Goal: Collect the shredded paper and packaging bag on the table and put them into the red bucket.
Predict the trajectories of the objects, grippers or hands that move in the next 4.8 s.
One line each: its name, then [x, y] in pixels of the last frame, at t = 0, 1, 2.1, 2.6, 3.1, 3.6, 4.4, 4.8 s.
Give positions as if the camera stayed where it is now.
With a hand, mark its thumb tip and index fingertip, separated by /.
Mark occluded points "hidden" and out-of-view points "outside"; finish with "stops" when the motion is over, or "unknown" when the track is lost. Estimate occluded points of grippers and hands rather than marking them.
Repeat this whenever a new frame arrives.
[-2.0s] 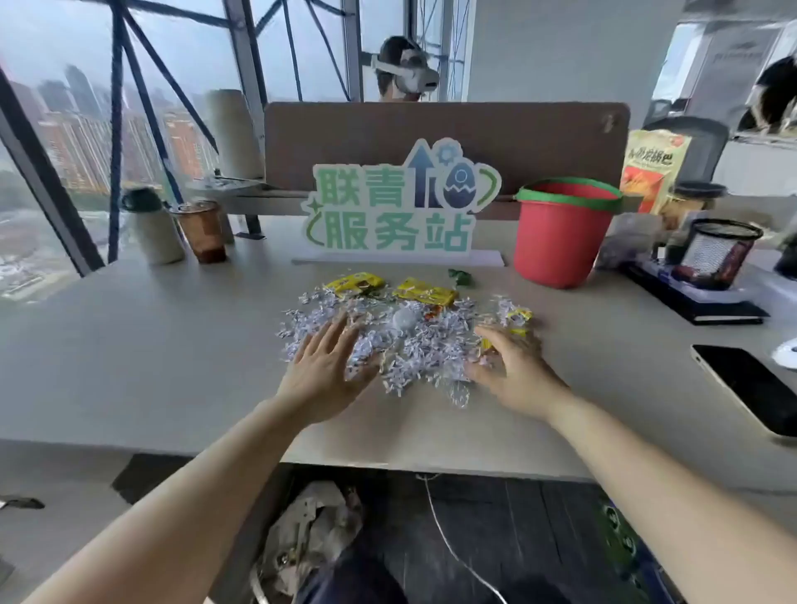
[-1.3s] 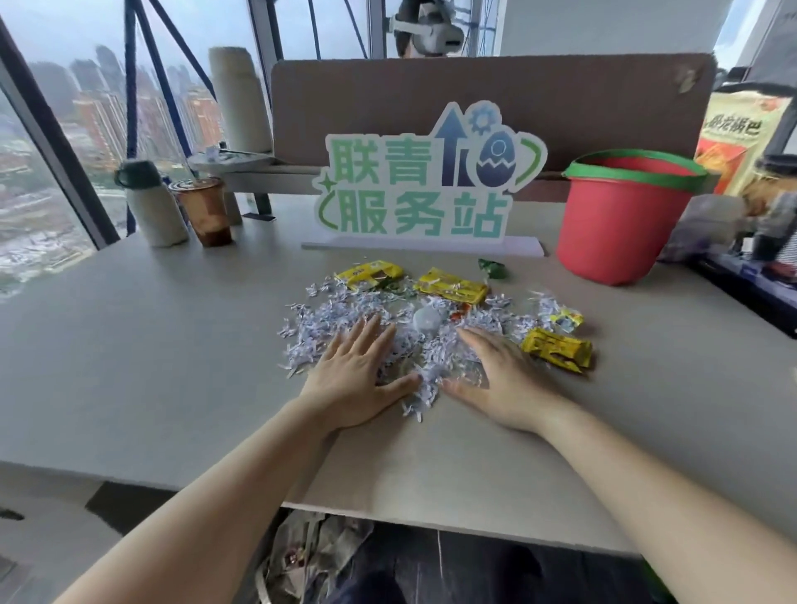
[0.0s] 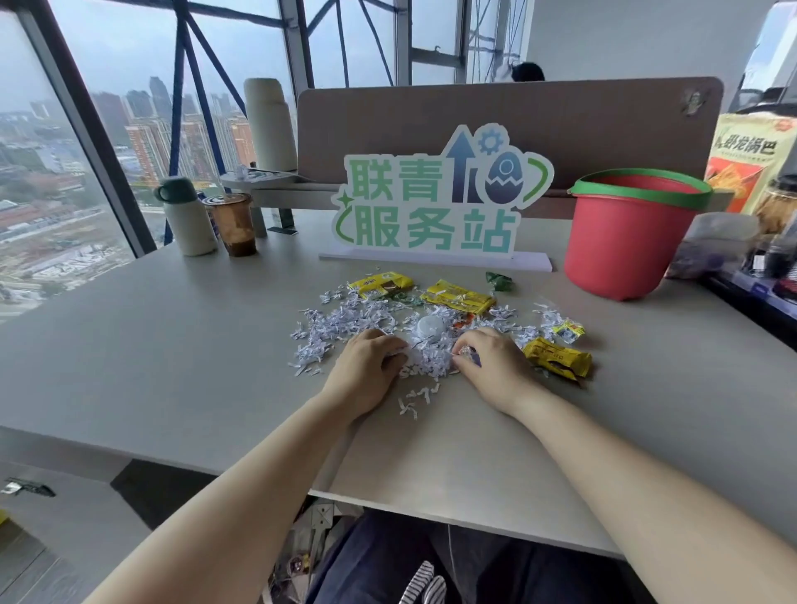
shredded white paper: [417, 342] [541, 260] [479, 347] [479, 347] [410, 335] [402, 334] [402, 332] [409, 335]
crumpled yellow wrapper: [557, 359] [557, 359] [557, 359] [557, 359] [536, 355] [474, 345] [453, 338] [454, 338]
clear wrapper with yellow label: [565, 331] [565, 331] [565, 331] [565, 331] [541, 327] [516, 322] [511, 327] [511, 327]
left hand: [402, 356]/[405, 344] [528, 251]/[530, 246] [641, 167]/[648, 162] [573, 202]/[580, 185] [445, 375]/[420, 316] [418, 359]/[370, 307] [418, 349]/[401, 329] [399, 343]/[398, 336]
right hand: [455, 354]/[456, 352] [577, 259]/[577, 257] [645, 178]/[646, 174] [656, 188]/[653, 182] [513, 378]/[519, 323] [444, 371]/[454, 312] [440, 345]/[439, 327] [456, 345]/[441, 330]

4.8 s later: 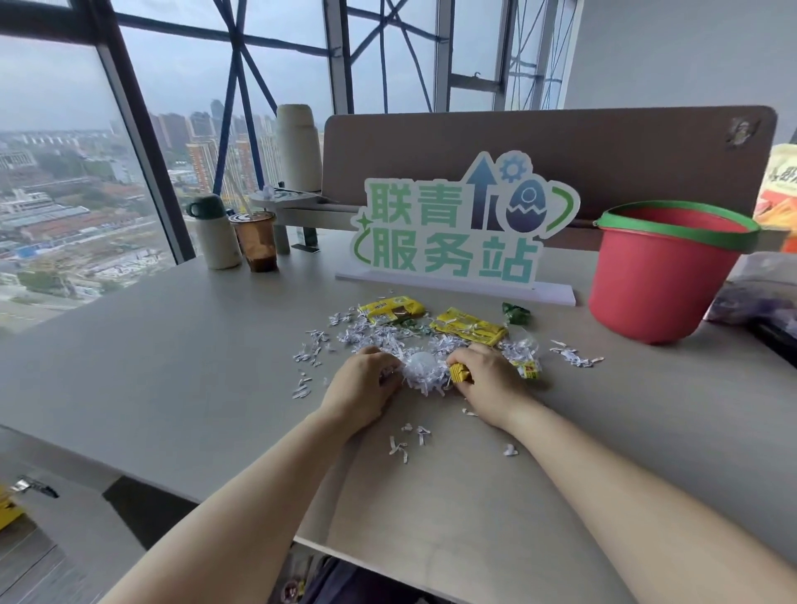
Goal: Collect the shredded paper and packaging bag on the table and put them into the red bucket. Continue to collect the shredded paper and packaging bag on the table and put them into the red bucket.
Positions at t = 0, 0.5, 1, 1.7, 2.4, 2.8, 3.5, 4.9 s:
shredded white paper: [417, 364] [436, 350] [510, 326] [683, 173] [414, 350] stops
crumpled yellow wrapper: [460, 372] [487, 343] [572, 325] [734, 167] hidden hidden hidden hidden
left hand: [400, 374]/[400, 367] [420, 335]/[417, 335] [509, 308]/[507, 302] [678, 167]/[666, 178] [663, 198]/[666, 188] [642, 206]/[644, 193] [575, 313]/[569, 296] [599, 348]/[584, 339]
right hand: [460, 381]/[446, 363] [487, 350]/[471, 331] [568, 332]/[552, 313] [710, 176]/[703, 173] [665, 211]/[674, 195] [694, 219]/[687, 219] [735, 283]/[734, 273] [658, 358]/[657, 346]

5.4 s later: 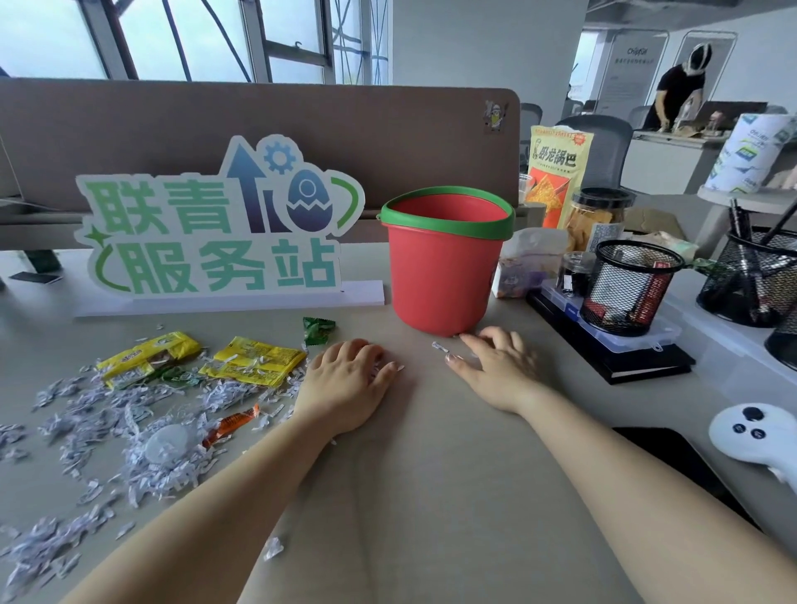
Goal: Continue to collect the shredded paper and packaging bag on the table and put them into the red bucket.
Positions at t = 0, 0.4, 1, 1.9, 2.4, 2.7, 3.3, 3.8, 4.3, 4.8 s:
shredded white paper: [156, 430] [156, 430] [145, 438] [182, 439] [191, 433] [210, 426] [204, 425] [200, 424] [202, 409] [287, 260]
clear wrapper with yellow label: hidden hidden hidden [320, 411] [301, 412] [298, 418] [297, 408] [297, 391] [320, 368] [402, 257]
small orange wrapper: [232, 425] [232, 425] [232, 425] [232, 425] [232, 425] [232, 425] [242, 425] [244, 406] [241, 429] [241, 429]
round translucent plastic lid: [169, 443] [169, 443] [169, 443] [186, 437] [181, 433] [198, 429] [209, 423] [218, 406] [240, 383] [318, 266]
left hand: [394, 363]/[385, 352] [393, 364]/[385, 351] [381, 379]/[368, 351] [216, 460]/[185, 397] [209, 471]/[170, 383] [222, 454]/[195, 387] [229, 444]/[219, 408] [233, 426]/[226, 395] [255, 399]/[255, 366] [337, 277]/[334, 255]
right hand: [450, 356]/[458, 336] [453, 362]/[462, 341] [424, 385]/[429, 347] [309, 408]/[351, 353] [248, 459]/[304, 348] [247, 458]/[281, 367] [259, 430]/[271, 407] [262, 408]/[270, 395] [287, 381]/[299, 371] [371, 264]/[387, 264]

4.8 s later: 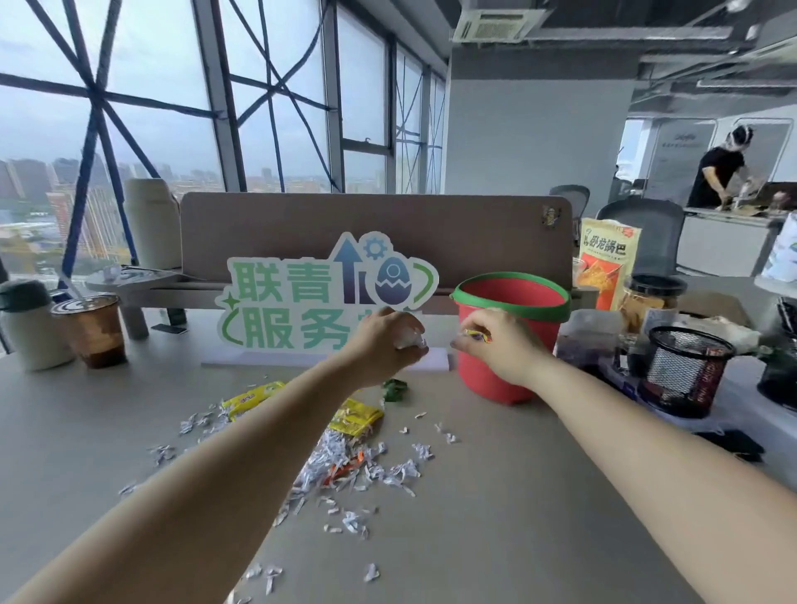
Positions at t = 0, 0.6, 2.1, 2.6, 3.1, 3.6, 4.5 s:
shredded white paper: [413, 339] [519, 260] [330, 501] [330, 501] [324, 480] [330, 445] [328, 455]
small green wrapper: [395, 390] [395, 390] [395, 390] [395, 390] [395, 390] [384, 399] [398, 445]
clear wrapper with yellow label: [474, 334] [521, 277] hidden hidden hidden hidden hidden
small orange wrapper: [345, 467] [345, 467] [345, 467] [345, 467] [345, 467] [345, 467] [355, 449]
left hand: [426, 348]/[422, 330] [509, 285]/[504, 261] [354, 431]/[352, 404] [363, 482]/[343, 431] [337, 485]/[317, 425] [360, 456]/[347, 406] [340, 449]/[336, 431]
right hand: [452, 339]/[463, 339] [507, 290]/[513, 273] [483, 367]/[479, 348] [436, 454]/[446, 409] [375, 443]/[392, 402] [376, 418]/[379, 394] [381, 463]/[386, 445]

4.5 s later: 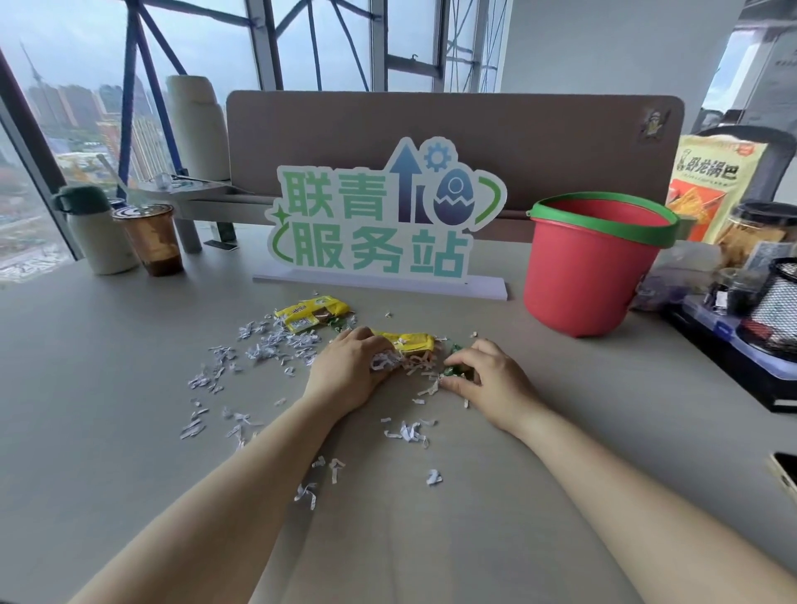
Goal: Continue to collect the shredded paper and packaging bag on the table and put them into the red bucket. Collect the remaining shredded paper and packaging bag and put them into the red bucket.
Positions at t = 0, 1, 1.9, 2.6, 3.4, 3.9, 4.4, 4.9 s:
shredded white paper: [392, 362] [404, 318] [623, 95] [643, 171] [394, 361] stops
flat yellow wrapper: [407, 342] [432, 301] [619, 114] hidden hidden hidden hidden hidden
small green wrapper: [456, 365] [471, 335] [632, 152] hidden hidden hidden hidden hidden
small orange wrapper: [418, 360] [437, 313] [636, 117] hidden hidden hidden hidden hidden
left hand: [398, 363]/[393, 346] [413, 324]/[403, 310] [605, 134]/[577, 129] [606, 202]/[596, 200] [518, 262]/[524, 250] [531, 350]/[520, 329] [529, 346]/[526, 317] [504, 367]/[505, 359]
right hand: [440, 380]/[444, 364] [469, 332]/[468, 333] [630, 146]/[633, 151] [638, 196]/[629, 198] [677, 260]/[665, 244] [554, 367]/[567, 343] [545, 367]/[568, 338] [512, 391]/[531, 350]

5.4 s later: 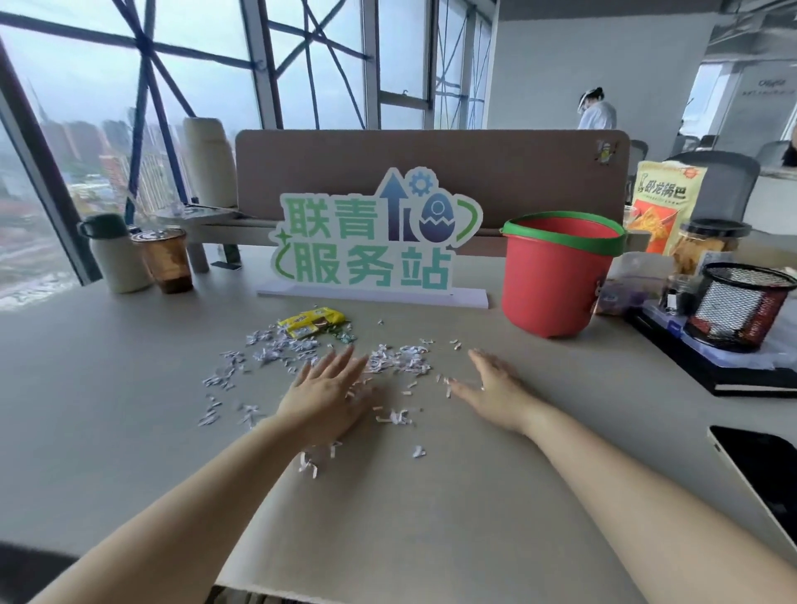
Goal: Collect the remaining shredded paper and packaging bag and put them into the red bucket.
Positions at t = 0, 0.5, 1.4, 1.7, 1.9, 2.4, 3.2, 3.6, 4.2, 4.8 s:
shredded white paper: [392, 361] [384, 354] [354, 385] [351, 375] [341, 366] [318, 346] [312, 347] [307, 348] [321, 343] [379, 319]
left hand: [372, 389]/[367, 351] [370, 356]/[361, 334] [350, 438]/[335, 380] [323, 399]/[295, 349] [307, 381]/[270, 336] [310, 359]/[290, 326] [307, 365]/[299, 339] [310, 362]/[308, 354] [315, 352]/[311, 353] [369, 322]/[363, 323]
right hand: [445, 381]/[469, 347] [408, 357]/[413, 330] [372, 444]/[393, 368] [350, 410]/[377, 345] [331, 391]/[359, 334] [313, 363]/[336, 318] [322, 362]/[337, 331] [329, 360]/[335, 350] [340, 346]/[348, 346] [393, 325]/[403, 323]

